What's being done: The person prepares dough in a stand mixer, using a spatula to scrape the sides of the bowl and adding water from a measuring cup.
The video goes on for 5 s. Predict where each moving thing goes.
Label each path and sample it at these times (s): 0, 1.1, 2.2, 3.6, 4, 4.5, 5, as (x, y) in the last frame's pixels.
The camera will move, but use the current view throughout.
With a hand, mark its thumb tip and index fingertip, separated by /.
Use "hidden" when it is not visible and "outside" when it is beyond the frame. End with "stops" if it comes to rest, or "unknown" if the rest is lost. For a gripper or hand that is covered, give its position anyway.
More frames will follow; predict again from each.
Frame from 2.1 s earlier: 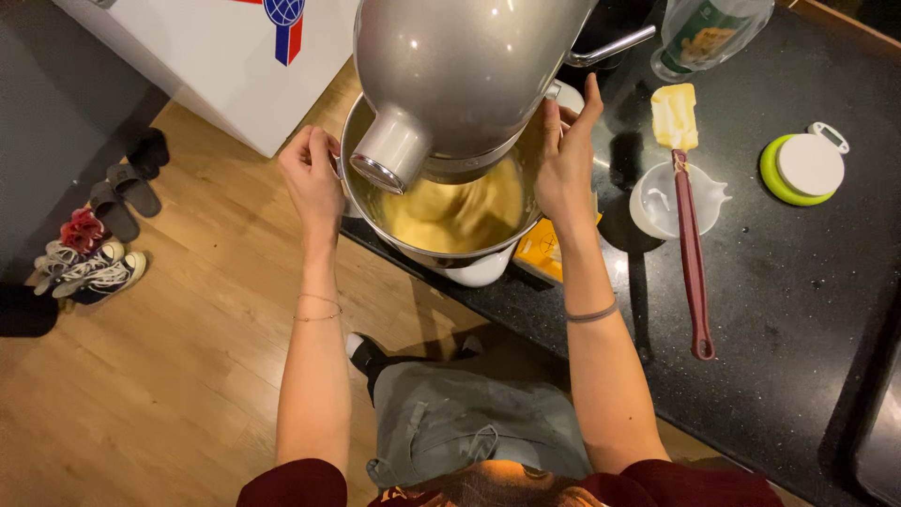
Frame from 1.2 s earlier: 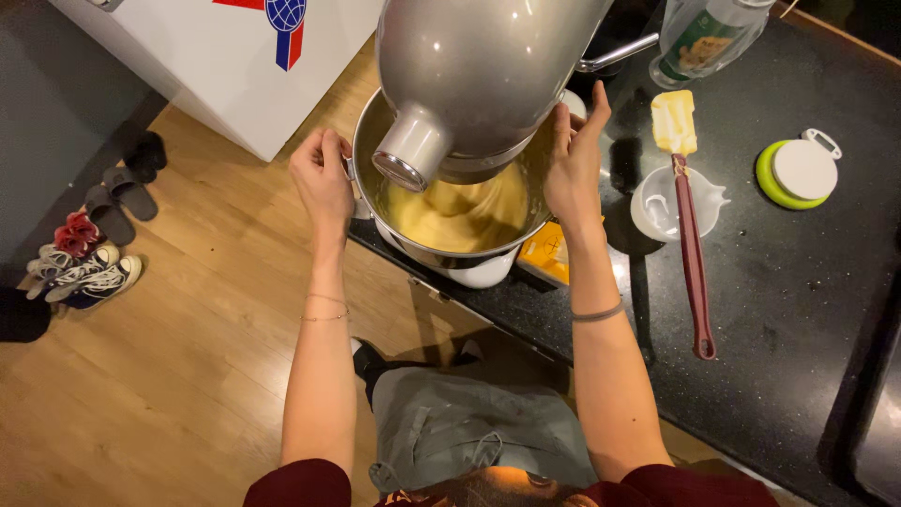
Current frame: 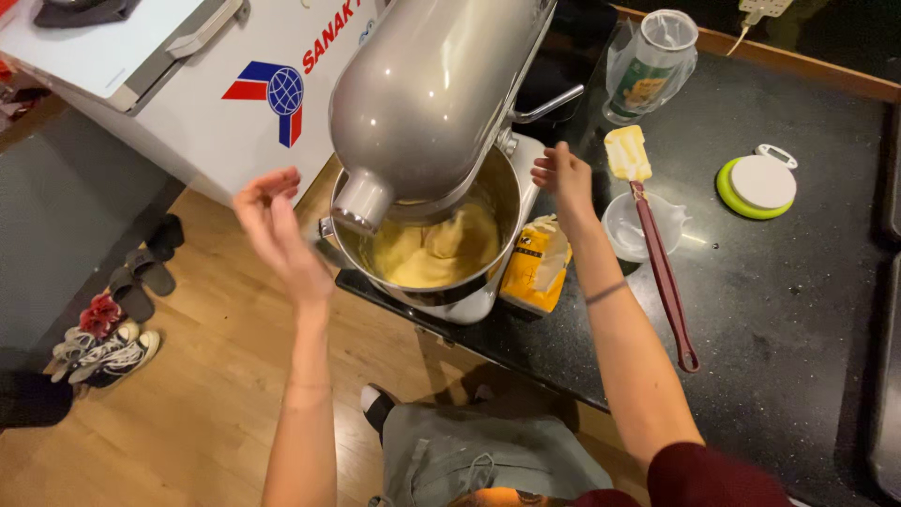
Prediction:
left hand: (286, 197)/(289, 181) (326, 208)/(381, 216) (319, 205)/(378, 217) (303, 218)/(374, 224) (300, 223)/(370, 228) (296, 229)/(367, 233) (295, 228)/(365, 232)
right hand: (562, 144)/(543, 152) (513, 137)/(512, 148) (496, 153)/(514, 139) (504, 152)/(515, 141) (506, 155)/(516, 146) stops

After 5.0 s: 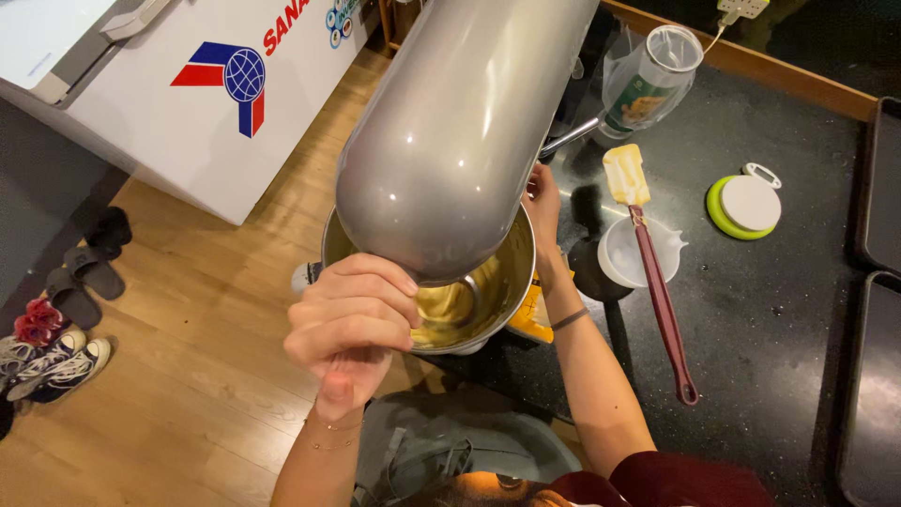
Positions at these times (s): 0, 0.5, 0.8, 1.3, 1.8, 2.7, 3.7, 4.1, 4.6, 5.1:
silver stand mixer head: (455, 141) (452, 139) (452, 138) (456, 138) (457, 139) (454, 141) (453, 130) (454, 139) (453, 81) (508, 51)
white spatula with maroon handle: (653, 270) (653, 270) (653, 270) (653, 270) (653, 270) (653, 270) (653, 270) (653, 270) (626, 256) (687, 369)
left hand: (337, 379)/(403, 337) (342, 379)/(403, 334) (345, 380)/(404, 335) (344, 384)/(405, 337) (344, 384)/(405, 337) (338, 391)/(400, 340) (349, 376)/(402, 335) (356, 399)/(406, 344) (319, 105)/(388, 166) outside/(319, 48)
right hand: (510, 177)/(516, 170) (512, 175)/(519, 168) (513, 169)/(520, 168) (514, 169)/(521, 171) (517, 168)/(522, 172) (512, 170)/(520, 171) (520, 171)/(516, 163) (619, 144)/(560, 170) (644, 297)/(633, 317) (757, 434)/(762, 414)

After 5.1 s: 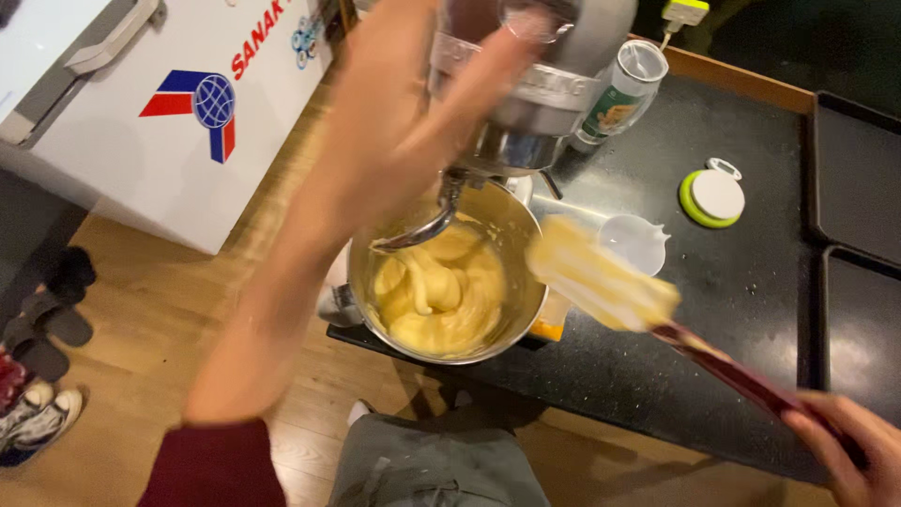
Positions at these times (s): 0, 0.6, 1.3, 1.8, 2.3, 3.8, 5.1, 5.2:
silver stand mixer head: (535, 63) (527, 112) stops
white spatula with maroon handle: (704, 352) (568, 238) (559, 215) (550, 203) (608, 307) (316, 342) (576, 279) (579, 285)
left hand: outside/(373, 60) (341, 271)/(355, 305) (336, 277)/(341, 306) (327, 276)/(334, 291) (333, 294)/(322, 285) (367, 195)/(379, 188) (273, 272)/(274, 243) (266, 296)/(262, 270)
right hand: (778, 404)/(778, 385) (547, 235)/(534, 217) (541, 219)/(533, 201) (572, 225)/(537, 200) (605, 299)/(622, 298) (364, 278)/(348, 281) (593, 283)/(553, 296) (625, 290)/(584, 303)

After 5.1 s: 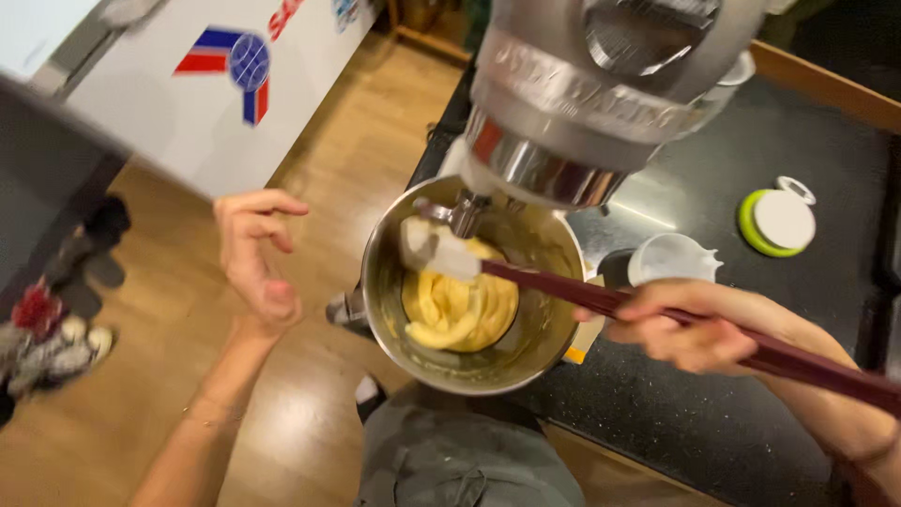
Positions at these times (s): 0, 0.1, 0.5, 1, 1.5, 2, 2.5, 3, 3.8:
silver stand mixer head: (605, 77) (605, 77) (605, 77) (605, 77) (605, 77) (605, 77) (605, 77) (605, 77) (542, 52)
white spatula with maroon handle: (619, 304) (621, 307) (665, 374) (523, 402) (559, 488) (671, 309) (600, 410) outside (667, 105)
left hand: (287, 282)/(291, 241) (278, 305)/(278, 268) (363, 259)/(361, 240) (411, 229)/(415, 204) (406, 210)/(410, 189) (423, 242)/(432, 209) (434, 229)/(440, 201) (403, 214)/(415, 175) (586, 6)/(529, 11)
right hand: (638, 308)/(590, 316) (674, 318)/(623, 325) (726, 439)/(672, 413) (494, 392)/(494, 408) outside (632, 329)/(612, 276) (590, 429)/(565, 347) outside (668, 105)/(711, 87)

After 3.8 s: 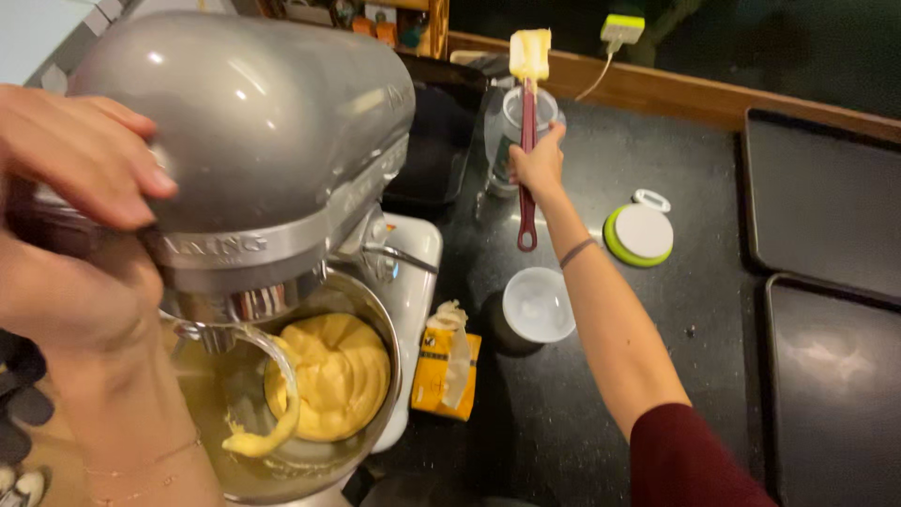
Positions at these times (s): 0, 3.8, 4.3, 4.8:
silver stand mixer head: (253, 148) hidden (226, 237) (268, 228)
translucent plastic measuring cup: (539, 304) (414, 325) (530, 327) (518, 297)
right hand: (515, 142)/(552, 119) (475, 347)/(470, 387) (570, 359)/(543, 365) (549, 334)/(545, 340)

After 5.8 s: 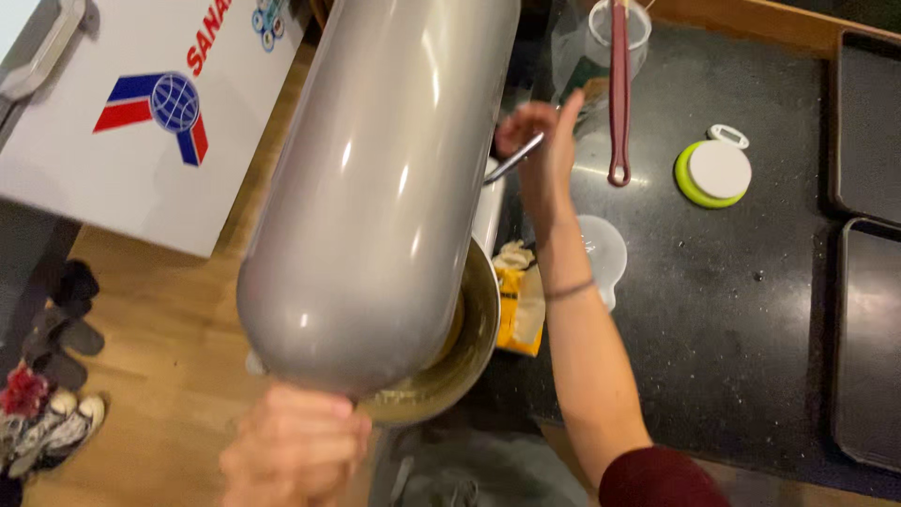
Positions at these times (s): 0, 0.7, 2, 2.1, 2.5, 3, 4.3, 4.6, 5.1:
silver stand mixer head: (380, 190) (379, 238) (387, 276) stops
left hand: (307, 488)/(342, 464) outside/(338, 484) (262, 306)/(313, 314) (261, 303)/(311, 309) (256, 306)/(312, 314) (250, 309)/(311, 314) (230, 310)/(274, 336) stops
right hand: (535, 106)/(509, 116) (479, 187)/(479, 187) (505, 309)/(535, 276) (511, 308)/(540, 277) (514, 304)/(543, 272) (513, 308)/(543, 273) (502, 275)/(533, 237) (505, 274)/(536, 236) (507, 275)/(541, 238)

